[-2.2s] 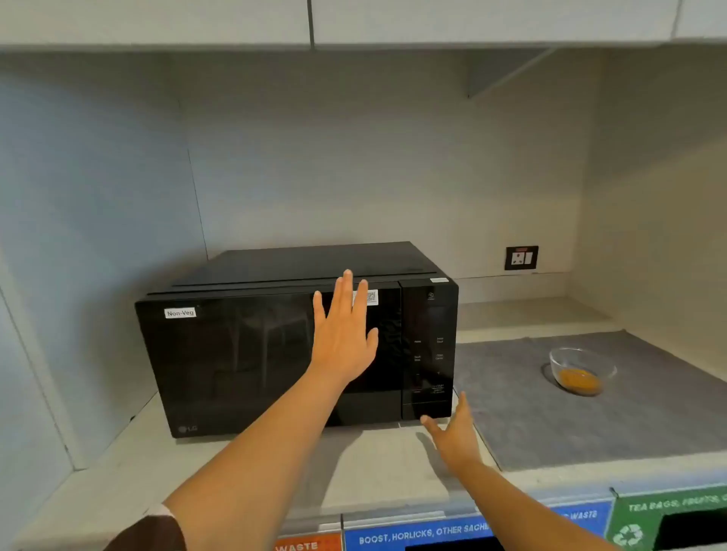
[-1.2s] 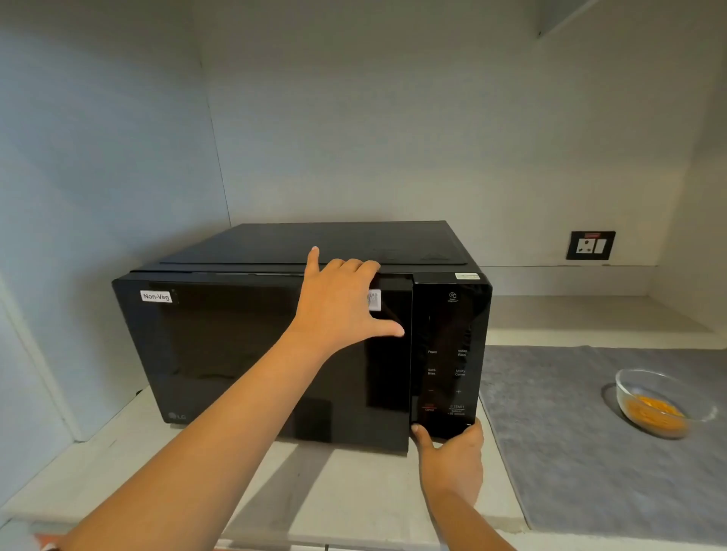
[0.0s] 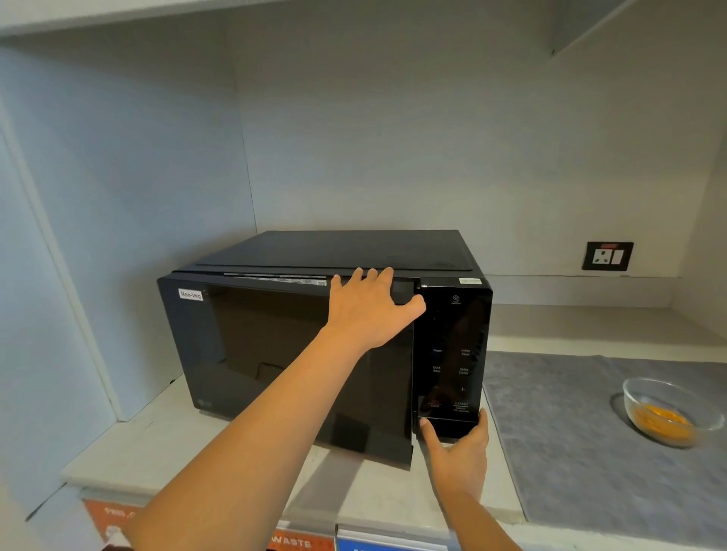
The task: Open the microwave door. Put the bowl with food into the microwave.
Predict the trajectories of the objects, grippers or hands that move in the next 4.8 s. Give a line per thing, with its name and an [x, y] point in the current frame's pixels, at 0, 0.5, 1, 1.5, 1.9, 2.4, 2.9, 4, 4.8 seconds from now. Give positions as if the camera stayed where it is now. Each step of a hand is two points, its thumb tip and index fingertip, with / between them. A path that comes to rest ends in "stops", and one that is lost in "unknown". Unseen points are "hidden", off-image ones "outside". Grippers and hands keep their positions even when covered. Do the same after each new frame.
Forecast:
black microwave door: [290, 364] [283, 381] [242, 423] [140, 475] [100, 462] [75, 443] [79, 444] hidden hidden
left hand: [419, 293]/[391, 265] [406, 316]/[384, 292] [293, 392]/[288, 405] outside/[19, 375] outside outside outside [583, 427]/[591, 435] [592, 417]/[600, 416]
right hand: [420, 417]/[474, 405] [439, 411]/[493, 409] [407, 448]/[470, 444] outside/[421, 518] [331, 550]/[410, 513] [360, 541]/[429, 506] [413, 534]/[472, 500] outside [705, 432]/[701, 435]

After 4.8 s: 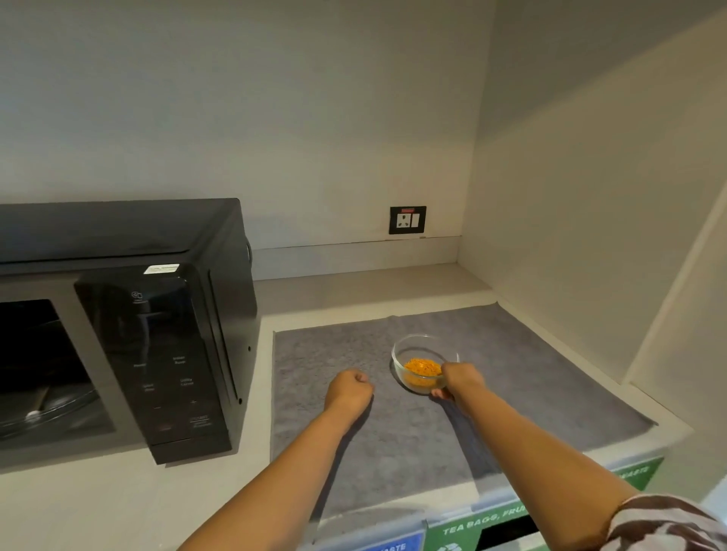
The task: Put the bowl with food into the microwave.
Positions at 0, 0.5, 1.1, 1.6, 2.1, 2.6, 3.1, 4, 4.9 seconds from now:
glass bowl with orange food: [425, 365] [418, 376] [350, 472] outside outside outside outside [20, 341] [38, 345]
left hand: [364, 386]/[369, 385] [344, 402]/[348, 403] [253, 485]/[267, 494] outside outside outside outside outside/[15, 320] outside/[28, 322]
right hand: [449, 377]/[443, 382] [449, 387]/[437, 392] [396, 479]/[382, 487] outside outside outside [7, 424]/outside [56, 321]/[49, 329] [60, 335]/[70, 337]

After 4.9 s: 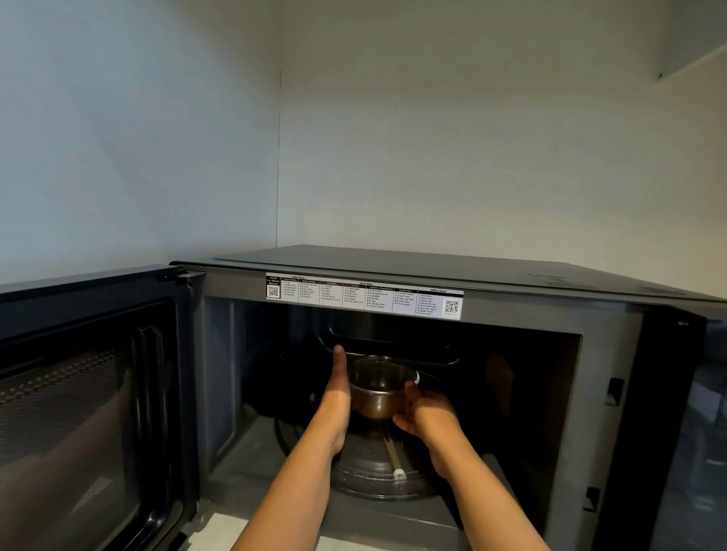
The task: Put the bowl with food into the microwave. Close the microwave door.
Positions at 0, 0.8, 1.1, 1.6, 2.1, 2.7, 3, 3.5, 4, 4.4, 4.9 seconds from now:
black microwave door: [80, 426] [80, 426] [80, 426] [80, 426] [83, 512] outside [364, 496] [363, 446] [366, 428] [368, 420] [368, 420]
left hand: [336, 345]/[360, 361] [357, 359]/[360, 366] [394, 383]/[403, 395] [238, 338]/[171, 254] outside [191, 329]/[27, 444] [405, 300]/[264, 421] [410, 314]/[325, 356] [339, 319]/[278, 283] [311, 310]/[261, 275] [327, 316]/[276, 278]
right hand: [405, 382]/[399, 386] [425, 382]/[434, 379] [494, 390]/[489, 384] [620, 383]/[564, 365] [432, 479]/[424, 393] unknown

